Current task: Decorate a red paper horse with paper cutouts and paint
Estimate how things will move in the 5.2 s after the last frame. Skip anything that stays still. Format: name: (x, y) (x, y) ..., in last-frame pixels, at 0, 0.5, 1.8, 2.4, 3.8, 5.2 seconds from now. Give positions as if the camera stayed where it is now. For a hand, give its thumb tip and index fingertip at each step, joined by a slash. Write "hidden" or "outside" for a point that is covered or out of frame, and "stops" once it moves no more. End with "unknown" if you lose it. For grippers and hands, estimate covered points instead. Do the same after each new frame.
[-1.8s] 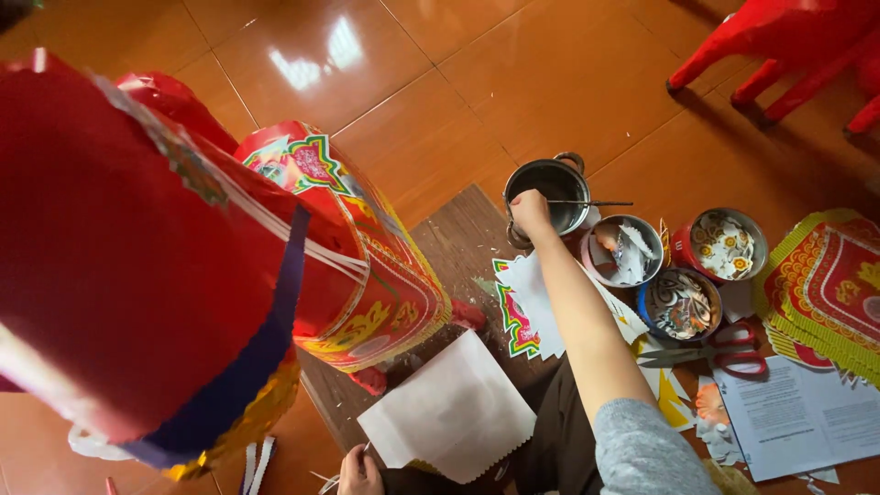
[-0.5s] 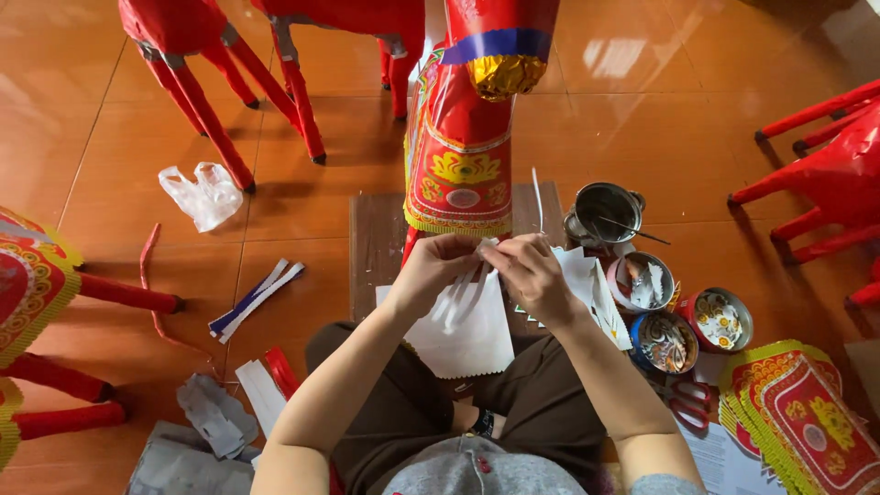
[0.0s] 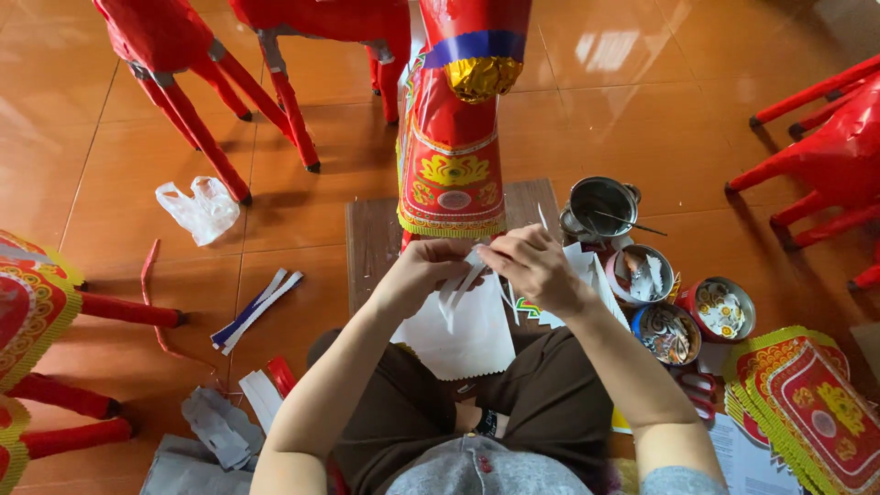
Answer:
white paper strip tassel: (458, 289) (412, 184) hidden hidden hidden (449, 151)
white paper strip tassel: (513, 282) (548, 168) (516, 132) (527, 126) (508, 123) (509, 140)
left hand: (473, 265)/(478, 253) (421, 113)/(415, 95) (436, 77)/(433, 29) (442, 85)/(432, 32) (442, 81)/(429, 28) (595, 432)/(610, 426)
right hand: (487, 251)/(474, 253) (558, 109)/(561, 94) (525, 40)/(525, 26) (549, 59)/(541, 26) (528, 71)/(521, 42) (676, 333)/(678, 332)

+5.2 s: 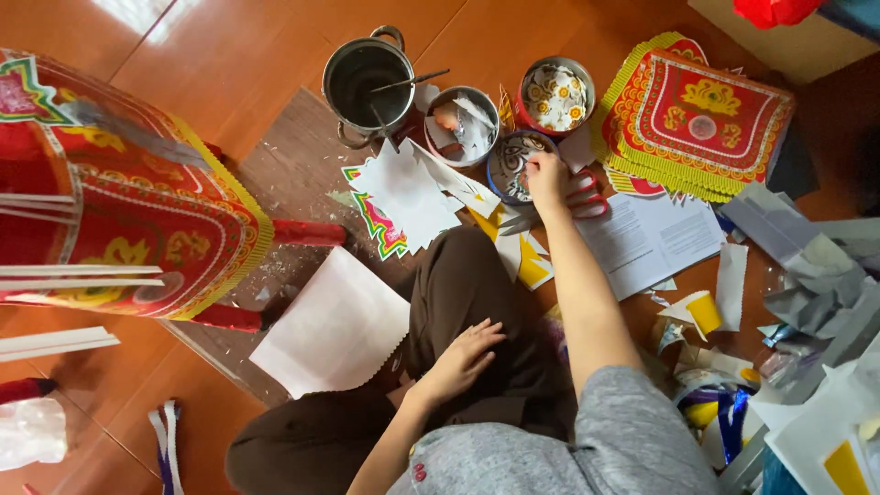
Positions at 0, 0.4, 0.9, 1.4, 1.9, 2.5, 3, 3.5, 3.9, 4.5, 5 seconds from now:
paper eye cutout: hidden hidden (425, 286) (409, 324) (403, 323) (379, 309) (304, 383) (310, 399) (212, 417) (207, 421) outside
paper eye cutout: hidden hidden hidden hidden hidden hidden (288, 394) (296, 409) (200, 392) outside outside
left hand: (496, 354)/(505, 337) (488, 351)/(504, 339) (431, 295)/(429, 285) (407, 326)/(412, 333) (402, 326)/(405, 326) (386, 317)/(389, 311) (303, 381)/(309, 383) (308, 401)/(310, 400) (212, 415)/(218, 410) (206, 428)/(210, 424) outside
right hand: (527, 162)/(529, 159) (517, 148)/(522, 156) (442, 297)/(430, 288) (543, 152)/(540, 151) (539, 154)/(532, 158) (380, 310)/(377, 315) (292, 383)/(285, 393) (294, 416)/(288, 405) (209, 376)/(200, 372) outside outside

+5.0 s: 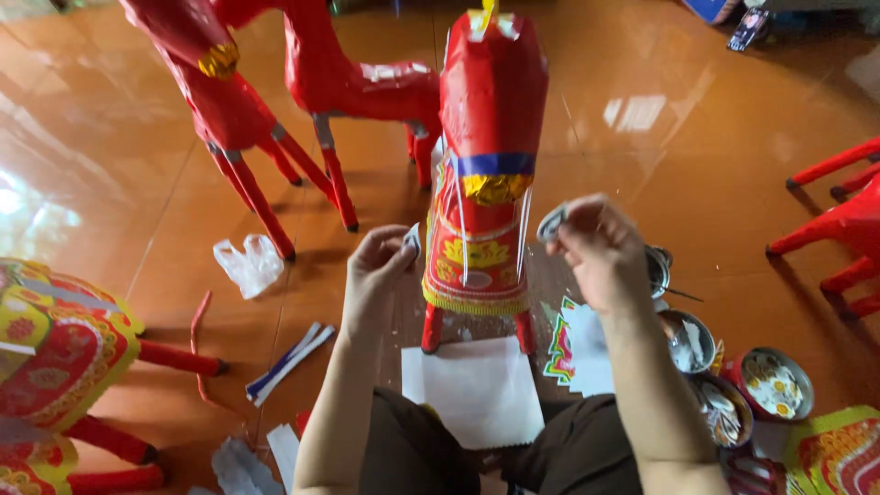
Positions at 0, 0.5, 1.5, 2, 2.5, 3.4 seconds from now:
paper eye cutout: (411, 241) (427, 91) (451, 101) (453, 95) (452, 87) (452, 87)
paper eye cutout: (551, 223) (532, 94) (535, 95) (536, 98) (540, 91) (540, 91)
left hand: (415, 247)/(408, 231) (429, 100)/(428, 100) (453, 95)/(446, 83) (448, 104)/(451, 73) (429, 120)/(443, 87) (397, 382)/(397, 375)
right hand: (560, 230)/(568, 218) (540, 95)/(552, 77) (548, 96)/(548, 89) (536, 97)/(542, 74) (569, 108)/(553, 87) (715, 470)/(714, 459)

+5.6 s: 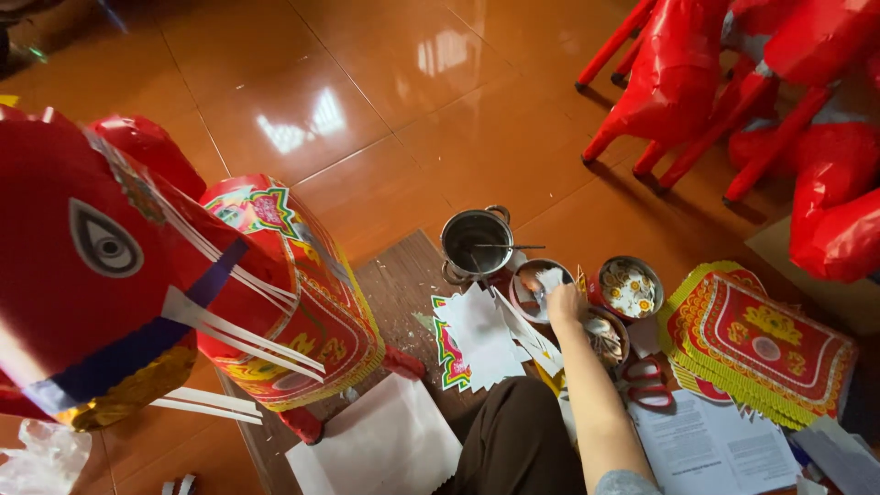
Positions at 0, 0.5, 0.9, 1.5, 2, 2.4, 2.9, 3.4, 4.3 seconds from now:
white jagged paper cutout: (553, 282) (560, 278) (524, 298) (294, 494) (279, 476) outside (285, 493) stops
glue brush with white tip: (477, 268) (477, 268) hidden hidden hidden hidden hidden (473, 281) (455, 278)
right hand: (548, 299)/(555, 297) (550, 286)/(566, 295) (507, 324)/(516, 317) outside/(291, 443) (400, 405)/(394, 392) (479, 282)/(491, 275) (521, 266)/(515, 262) (489, 305)/(486, 293) (459, 302)/(449, 302)

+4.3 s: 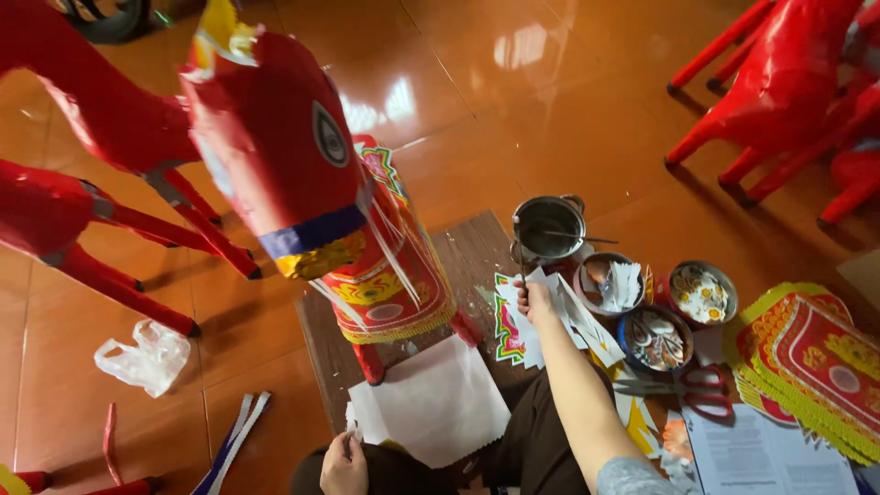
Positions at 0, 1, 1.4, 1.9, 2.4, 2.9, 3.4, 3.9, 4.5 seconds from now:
white jagged paper cutout: (352, 419) (355, 429) (356, 431) (354, 429) (353, 426) (332, 398) (343, 343) (239, 189) (258, 149)
glue brush with white tip: (521, 261) (357, 82) (427, 123) (428, 101) (428, 114) (436, 39) (398, 265) (326, 75) (217, 54)
left hand: (350, 437)/(350, 431) (354, 438)/(355, 430) (355, 437)/(354, 429) (353, 434)/(351, 428) (352, 435)/(352, 429) (337, 419)/(338, 415) (341, 365)/(344, 361) (236, 227)/(168, 179) (250, 166)/(239, 123)
right hand: (524, 283)/(515, 281) (453, 86)/(428, 71) (504, 140)/(474, 115) (478, 129)/(469, 106) (477, 143)/(458, 127) (478, 180)/(465, 190) (369, 366)/(367, 369) (295, 216)/(292, 192) (276, 165)/(258, 139)

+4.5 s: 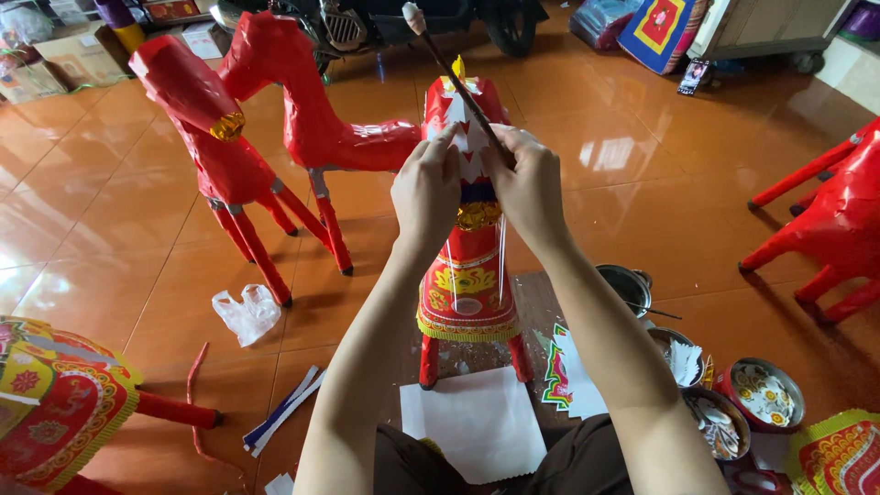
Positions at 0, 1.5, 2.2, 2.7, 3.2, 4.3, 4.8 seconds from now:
glue brush with white tip: (461, 85) (493, 167) (591, 301) (602, 351) (612, 315) (623, 319) (623, 319)
left hand: (452, 149)/(455, 124) (410, 190)/(438, 160) (418, 192)/(454, 153) (389, 387)/(393, 374) (409, 437)/(407, 430) unknown
right hand: (482, 145)/(478, 128) (520, 176)/(501, 165) (584, 339)/(581, 329) (597, 372)/(602, 359) (601, 323)/(609, 315) (730, 394)/(736, 389) (753, 391)/(757, 392)

